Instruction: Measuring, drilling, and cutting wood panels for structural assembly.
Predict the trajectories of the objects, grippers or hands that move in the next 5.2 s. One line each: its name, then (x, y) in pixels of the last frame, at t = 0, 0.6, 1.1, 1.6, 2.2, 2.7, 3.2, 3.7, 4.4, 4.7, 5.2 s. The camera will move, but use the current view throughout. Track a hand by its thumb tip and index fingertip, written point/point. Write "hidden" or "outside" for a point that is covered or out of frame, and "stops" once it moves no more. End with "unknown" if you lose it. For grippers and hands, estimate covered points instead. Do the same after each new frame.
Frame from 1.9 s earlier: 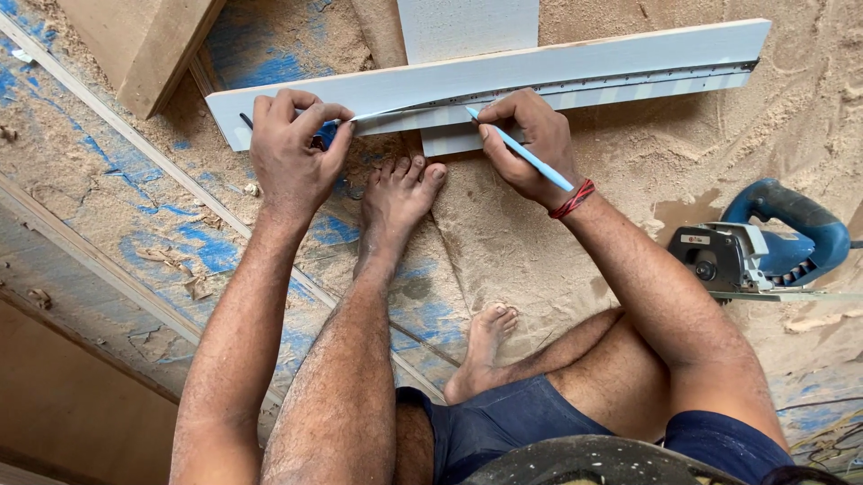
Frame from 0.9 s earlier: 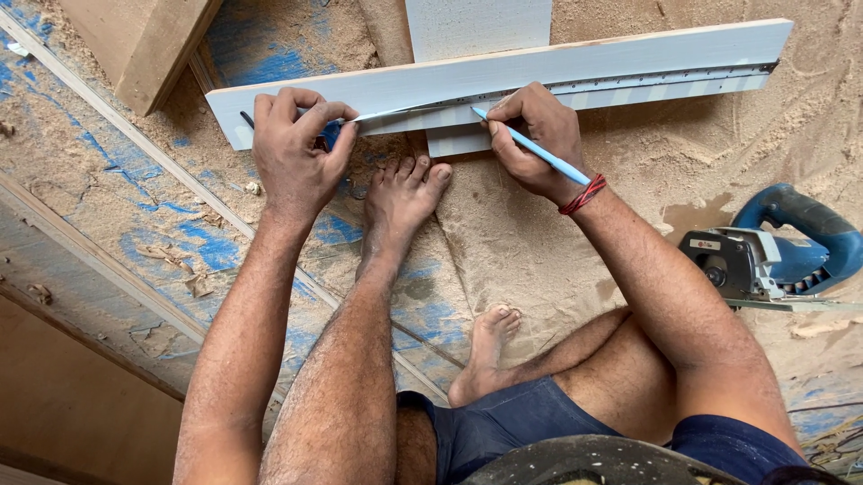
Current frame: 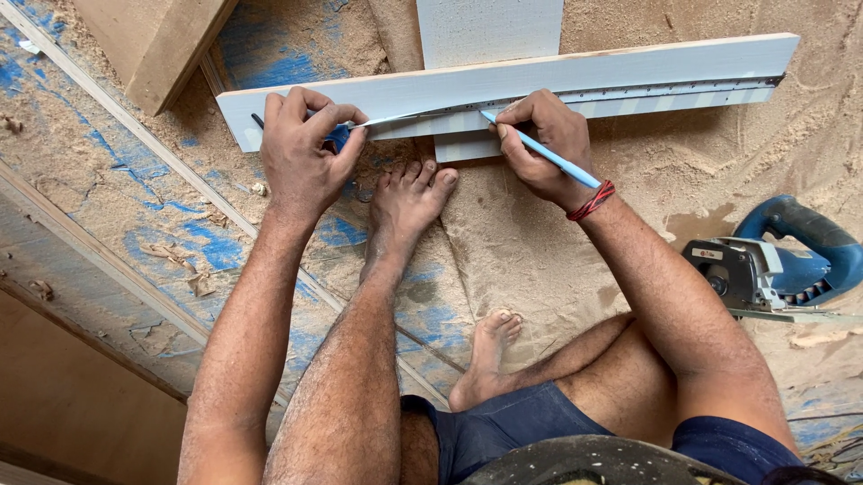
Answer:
right hand: (503, 125)/(508, 124) (509, 124)/(514, 125) (509, 130)/(513, 128) (502, 132)/(509, 130) (490, 134)/(497, 127) (501, 137)/(506, 135) (501, 138)/(505, 137) (500, 141)/(503, 139) (518, 134)/(519, 129) stops

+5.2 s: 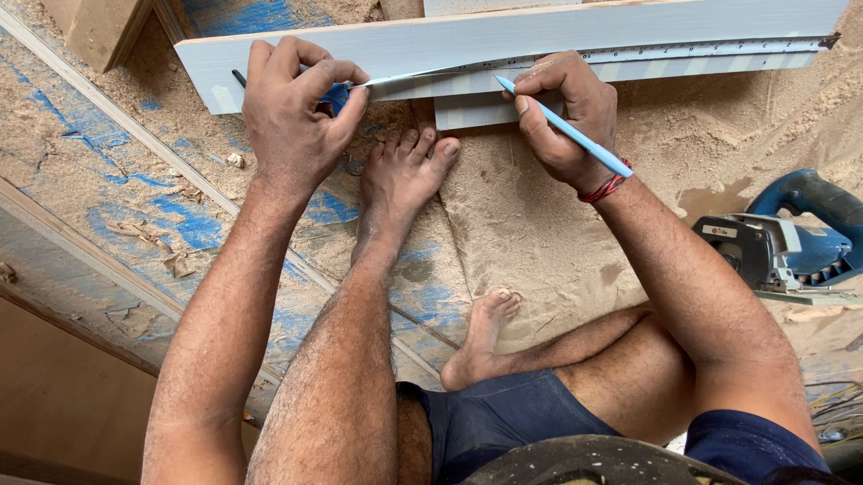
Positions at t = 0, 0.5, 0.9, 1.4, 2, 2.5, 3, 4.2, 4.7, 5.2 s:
blue tape measure: (336, 97) (337, 97) (338, 97) (338, 98) (337, 99) (337, 97) (340, 99) (306, 216) stops
light blue pen: (564, 127) (558, 123) (539, 123) (533, 119) (533, 118) (546, 118) (549, 125) (687, 63) (675, 123) (635, 212)
long white laminated plank: (512, 46) (512, 46) (512, 46) (512, 46) (512, 46) (512, 46) (512, 46) (618, 27) (643, 11) (643, 11)
triangular wooden set square: (97, 24) (97, 24) (97, 24) (97, 24) (97, 24) (97, 24) (97, 24) (97, 24) outside outside
left hand: (360, 90)/(352, 88) (360, 89)/(352, 88) (359, 88)/(353, 87) (359, 87)/(352, 87) (360, 89)/(355, 84) (359, 88)/(354, 83) (364, 86)/(354, 84) outside outside (414, 186)/(381, 94)
right hand: (524, 96)/(526, 90) (520, 92)/(521, 90) (498, 94)/(501, 89) (490, 88)/(498, 89) (491, 85)/(500, 86) (501, 89)/(506, 92) (507, 100)/(512, 100) (655, 63)/outside (639, 100)/(658, 55) (578, 150)/(569, 113)

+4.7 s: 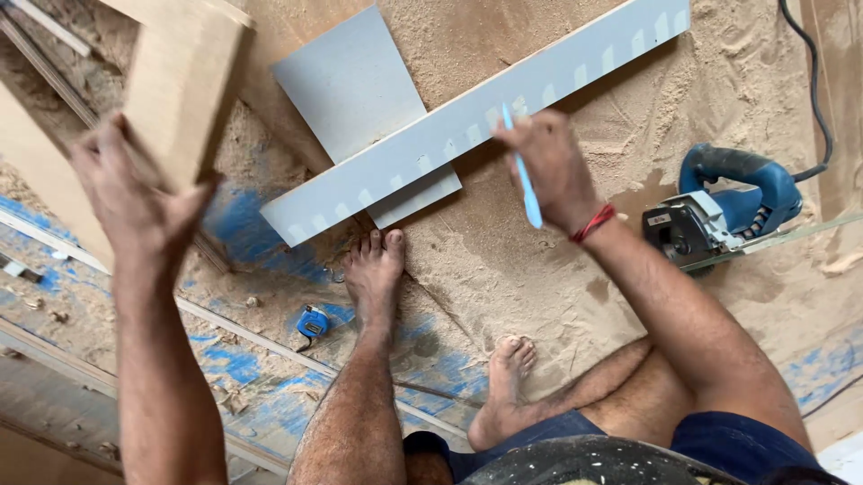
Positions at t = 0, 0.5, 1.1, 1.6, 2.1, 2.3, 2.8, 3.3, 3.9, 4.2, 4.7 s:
light blue pen: (522, 168) (532, 244) stops
triangular wooden set square: (155, 88) (281, 107) (336, 100) (339, 75) (346, 77) (347, 75) (348, 75) (352, 68) (351, 68) (348, 66) (334, 77)
left hand: (215, 175)/(124, 126) (373, 277)/(318, 226) (376, 261)/(336, 197) (360, 252)/(329, 180) (381, 246)/(354, 152) (399, 233)/(382, 143) (401, 231)/(387, 144) (399, 229)/(386, 143) (399, 228)/(388, 141) (400, 226)/(382, 134) (414, 213)/(378, 129)
right hand: (510, 158)/(496, 130) (471, 210)/(462, 186) (457, 197)/(460, 178) (432, 199)/(454, 177) (444, 190)/(450, 172) (447, 187)/(451, 170) (446, 188)/(450, 171) (448, 188)/(453, 169) (445, 187)/(450, 166) (443, 186)/(452, 166) (446, 180)/(450, 165)

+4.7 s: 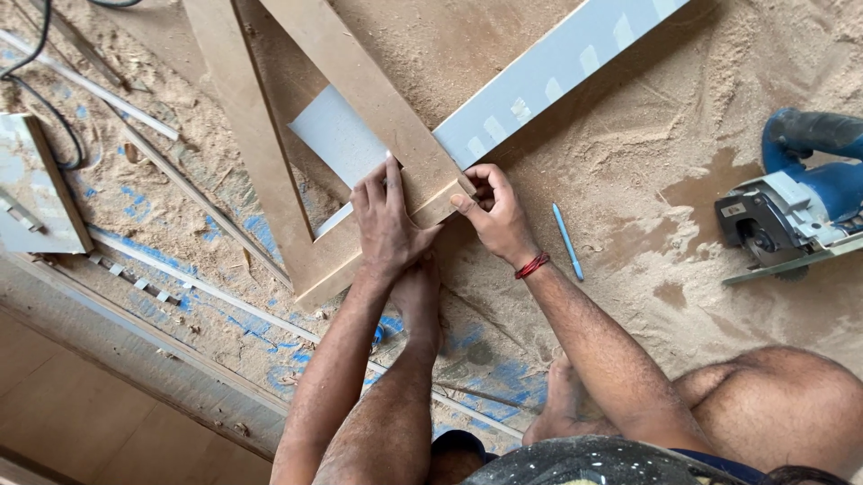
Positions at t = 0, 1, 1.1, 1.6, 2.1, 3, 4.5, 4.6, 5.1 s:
triangular wooden set square: (324, 128) (335, 141) (350, 140) (332, 130) (333, 156) (339, 165) (326, 149) stops
blue circular saw: (796, 199) (796, 199) (796, 199) (797, 228) (774, 325) (539, 212) (483, 149) (472, 146) (444, 94)
left hand: (440, 226)/(388, 157) (460, 233)/(404, 156) (441, 211)/(412, 158) (447, 225)/(400, 154) (451, 233)/(397, 162) (454, 240)/(403, 171) (446, 239)/(400, 169) (447, 238)/(400, 170) (444, 232)/(394, 161)
right hand: (454, 196)/(466, 177) (587, 173)/(591, 151) (751, 130)/(763, 102) (749, 166)/(778, 171) outside/(823, 326) (577, 269)/(568, 254) (521, 203)/(525, 216) (514, 193)/(519, 207) (505, 96)/(502, 95)

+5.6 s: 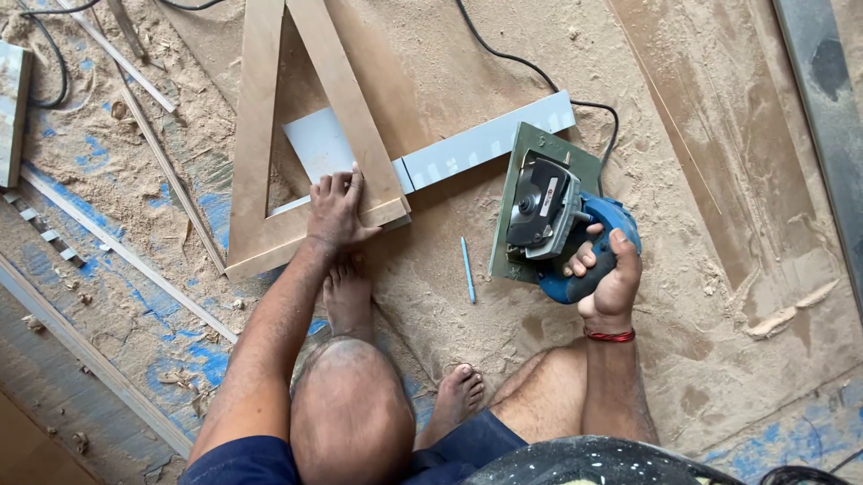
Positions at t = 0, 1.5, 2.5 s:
triangular wooden set square: (303, 135) (328, 136) (328, 136)
blue circular saw: (564, 222) (541, 261) (535, 265)
left hand: (379, 236)/(354, 169) (499, 264)/(482, 202) (482, 238)/(471, 224)
right hand: (618, 231)/(595, 229) (529, 300)/(532, 289) (543, 317)/(542, 301)

